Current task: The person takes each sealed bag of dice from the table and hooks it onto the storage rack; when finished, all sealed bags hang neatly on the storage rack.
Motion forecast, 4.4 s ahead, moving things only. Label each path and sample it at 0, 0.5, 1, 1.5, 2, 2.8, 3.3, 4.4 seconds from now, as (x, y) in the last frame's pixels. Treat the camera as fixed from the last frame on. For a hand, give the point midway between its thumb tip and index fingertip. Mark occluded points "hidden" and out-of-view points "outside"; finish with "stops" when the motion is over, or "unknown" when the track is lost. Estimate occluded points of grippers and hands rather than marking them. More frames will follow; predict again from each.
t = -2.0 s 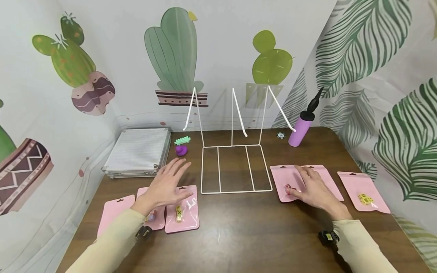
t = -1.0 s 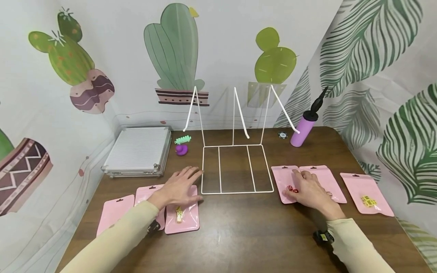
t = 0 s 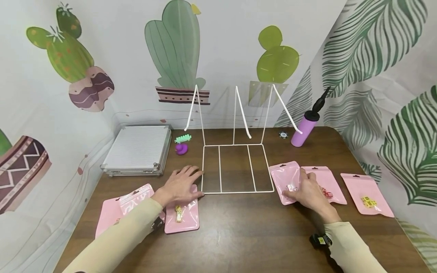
pink bag of red dice: (286, 181) (291, 180) (297, 174) (299, 174) (301, 175) (312, 164) (305, 158) (287, 140)
right hand: (295, 181) (299, 178) (304, 172) (305, 173) (309, 175) (325, 166) (315, 161) (293, 139)

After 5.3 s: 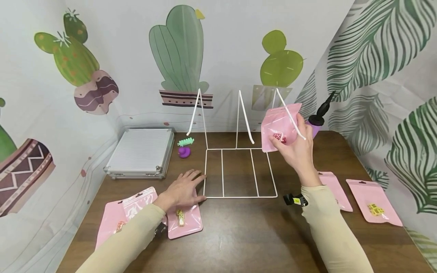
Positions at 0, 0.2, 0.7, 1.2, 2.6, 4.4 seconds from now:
pink bag of red dice: (280, 128) (278, 124) (274, 115) (276, 112) stops
pink bag of red dice: (334, 191) (334, 191) (334, 191) (334, 191) (334, 191) (325, 189)
right hand: (285, 126) (283, 122) (280, 114) (281, 114) (305, 150) (326, 185)

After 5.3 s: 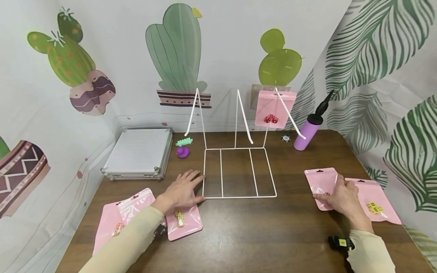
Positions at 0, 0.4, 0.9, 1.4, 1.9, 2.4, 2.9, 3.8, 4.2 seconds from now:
pink bag of red dice: (324, 188) (326, 189) (324, 188) (321, 186) (321, 183) (318, 178) (317, 174) (311, 167) (311, 166)
right hand: (329, 187) (331, 186) (332, 184) (328, 181) (327, 176) (325, 172) (324, 169) (316, 164) (321, 164)

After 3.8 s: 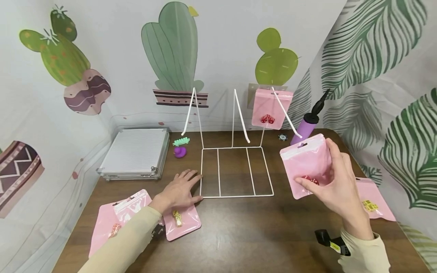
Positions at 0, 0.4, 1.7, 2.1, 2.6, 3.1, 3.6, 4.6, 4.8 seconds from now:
pink bag of red dice: (307, 165) (307, 164) (300, 155) (301, 158) (297, 156) (286, 141) (277, 125) (273, 112) (273, 111)
right hand: (312, 163) (317, 163) (307, 153) (308, 155) (301, 152) (291, 136) (283, 119) (280, 109) (281, 113)

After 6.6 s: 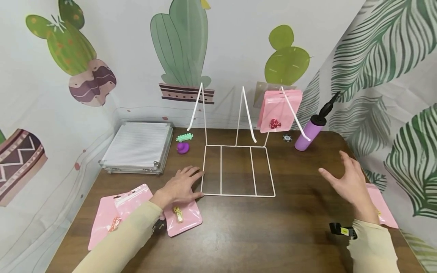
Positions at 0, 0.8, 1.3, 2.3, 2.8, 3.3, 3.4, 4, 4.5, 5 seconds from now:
pink bag of yellow dice: (377, 206) (377, 206) (367, 201) (365, 200) (364, 199) (361, 198) (359, 197) (351, 190) (335, 184) (314, 179)
right hand: (335, 160) (361, 181) (367, 188) (368, 192) (370, 193) (368, 191) (366, 190) (357, 183) (339, 176) (316, 170)

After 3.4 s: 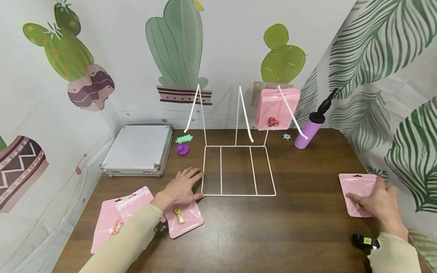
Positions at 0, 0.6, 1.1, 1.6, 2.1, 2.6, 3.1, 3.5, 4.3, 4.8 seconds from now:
pink bag of yellow dice: (358, 194) (349, 187) (332, 182) (309, 176) (288, 173) (278, 169) (267, 164) (261, 159) (244, 136) (240, 114)
right hand: (367, 187) (357, 180) (339, 173) (315, 168) (294, 166) (283, 163) (273, 158) (266, 151) (251, 129) (248, 107)

